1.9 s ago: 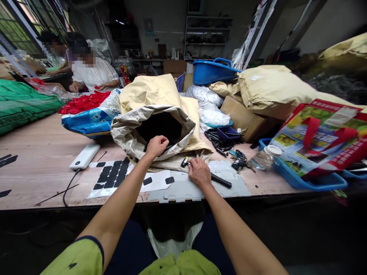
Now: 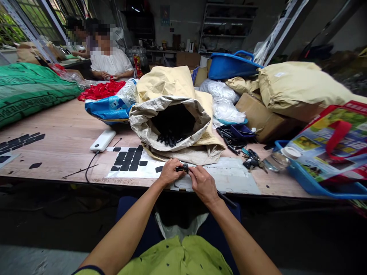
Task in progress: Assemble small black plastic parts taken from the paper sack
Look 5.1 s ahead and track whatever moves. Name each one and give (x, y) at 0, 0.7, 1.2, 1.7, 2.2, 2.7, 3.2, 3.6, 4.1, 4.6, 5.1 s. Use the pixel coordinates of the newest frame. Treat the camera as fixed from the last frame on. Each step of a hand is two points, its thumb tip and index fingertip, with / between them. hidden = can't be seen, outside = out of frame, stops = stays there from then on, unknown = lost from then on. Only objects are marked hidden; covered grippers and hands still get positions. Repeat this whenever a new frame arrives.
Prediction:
small hammer with black handle: (210, 187) (218, 175) (220, 172) (220, 172) (220, 172) (220, 172) (220, 172) (220, 172) (220, 171) (212, 182) (210, 183)
black plastic part: (181, 169) (184, 170) (183, 170) (186, 171) (178, 211) hidden hidden hidden hidden hidden hidden
black plastic part: hidden hidden hidden hidden hidden hidden hidden (188, 162) (187, 169) stops
left hand: (186, 172)/(185, 170) (186, 172)/(186, 169) (185, 172)/(185, 168) (189, 174)/(188, 173) (182, 211)/(181, 214) (193, 219)/(194, 218) (175, 142)/(169, 145) (186, 164)/(184, 162) (188, 172)/(186, 168) stops
right hand: (192, 171)/(189, 167) (203, 160)/(201, 157) (202, 161)/(201, 158) (202, 161)/(202, 158) (202, 161)/(202, 159) (202, 161)/(202, 159) (202, 161)/(202, 158) (202, 161)/(202, 158) (204, 159)/(202, 157) (195, 166)/(192, 163) (193, 166)/(190, 163)

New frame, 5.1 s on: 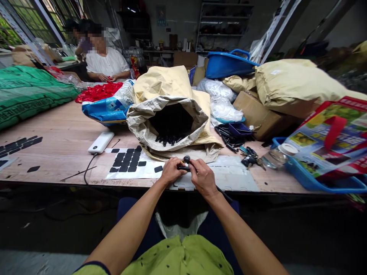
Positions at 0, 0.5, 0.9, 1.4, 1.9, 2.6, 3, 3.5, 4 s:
small hammer with black handle: (209, 182) (214, 184) (220, 168) stops
black plastic part: (183, 167) (185, 168) (186, 168) (186, 169) (186, 168) (196, 215) hidden hidden hidden
left hand: (186, 171)/(184, 167) (186, 171)/(185, 167) (186, 171)/(185, 167) (186, 172)/(185, 167) (186, 171)/(184, 167) (194, 214)/(194, 210) unknown
right hand: (191, 165)/(188, 162) (197, 167)/(194, 164) (202, 157)/(200, 154) stops

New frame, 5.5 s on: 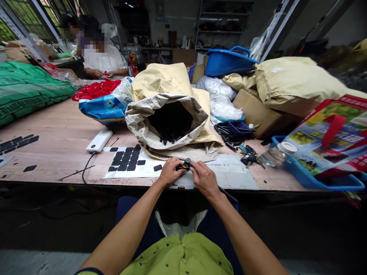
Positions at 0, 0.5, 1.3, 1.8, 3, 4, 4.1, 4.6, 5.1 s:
small hammer with black handle: (210, 183) (217, 173) (216, 166) (216, 166) (216, 166) (216, 167) (215, 170) (208, 182) (214, 173)
black plastic part: (181, 167) (183, 167) (183, 168) (190, 223) hidden hidden hidden hidden hidden
left hand: (185, 169)/(185, 166) (184, 170)/(185, 165) (184, 170)/(185, 165) (191, 225)/(192, 223) (166, 140)/(163, 142) (184, 168)/(184, 165) stops
right hand: (193, 167)/(189, 164) (200, 158)/(197, 155) (199, 156)/(199, 153) (199, 156)/(199, 153) (199, 156)/(200, 153) (200, 154)/(198, 152) (198, 156)/(195, 153) (190, 166)/(187, 162) (198, 160)/(195, 155)

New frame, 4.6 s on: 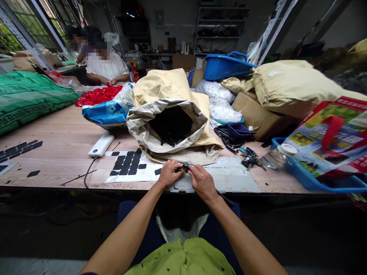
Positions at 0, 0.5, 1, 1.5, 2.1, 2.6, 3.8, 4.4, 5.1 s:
small hammer with black handle: (209, 186) (215, 176) (217, 169) (218, 170) (218, 170) (218, 170) (218, 170) (210, 185) (216, 175)
left hand: (185, 171)/(184, 168) (184, 172)/(185, 168) (182, 173)/(184, 167) (189, 177)/(189, 173) (186, 216)/(188, 202) (166, 141)/(167, 140) (185, 173)/(184, 169) stops
right hand: (191, 170)/(188, 165) (199, 163)/(196, 159) (200, 159)/(199, 156) (200, 159)/(200, 157) (200, 159)/(200, 156) (200, 159)/(200, 157) (201, 159)/(200, 156) (191, 169)/(187, 164) (200, 160)/(197, 157)

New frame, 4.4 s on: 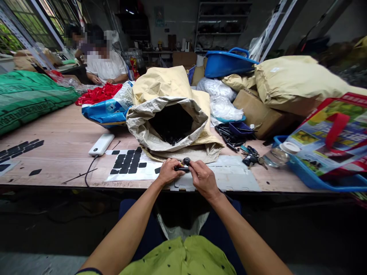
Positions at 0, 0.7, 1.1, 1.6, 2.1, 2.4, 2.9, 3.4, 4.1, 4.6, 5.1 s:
small hammer with black handle: (210, 184) (216, 174) (216, 169) stops
black plastic part: (182, 169) (182, 170) (182, 169) (186, 172) (187, 219) hidden hidden hidden hidden hidden hidden
black plastic part: hidden hidden hidden hidden hidden hidden hidden hidden hidden (183, 152) (185, 170)
left hand: (184, 172)/(183, 168) (183, 173)/(184, 168) (182, 173)/(183, 167) (187, 176)/(186, 176) (188, 221)/(188, 219) (184, 206)/(184, 205) (188, 159)/(187, 162) (171, 139)/(169, 139) (174, 140)/(169, 144) (179, 154)/(178, 152) (185, 172)/(184, 168)
right hand: (191, 168)/(186, 163) (200, 159)/(197, 155) stops

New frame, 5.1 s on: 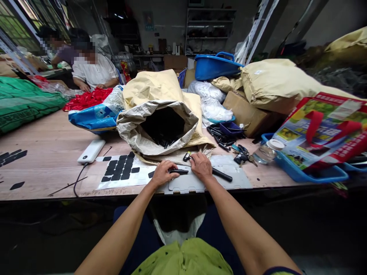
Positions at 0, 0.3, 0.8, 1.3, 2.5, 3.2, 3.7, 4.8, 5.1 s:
small hammer with black handle: (209, 169) (209, 172) (203, 182) (210, 175) (211, 167) stops
black plastic part: (178, 172) (178, 171) (175, 170) (179, 171) (192, 208) hidden hidden hidden hidden
black plastic part: hidden hidden hidden hidden hidden hidden hidden (168, 156) (173, 168)
left hand: (179, 174)/(177, 170) (178, 174)/(177, 170) (178, 174)/(176, 171) (178, 174)/(177, 170) (189, 211)/(190, 205) (184, 216)/(184, 213) (168, 145)/(167, 149) (170, 153)/(168, 159) (174, 163)/(174, 168)
right hand: (192, 160)/(192, 157) (191, 159)/(188, 156) (183, 170)/(180, 165) (192, 161)/(189, 157) (193, 160)/(193, 157) (193, 160)/(193, 157) (193, 160)/(193, 157) (193, 160)/(193, 157) (187, 166)/(188, 163)

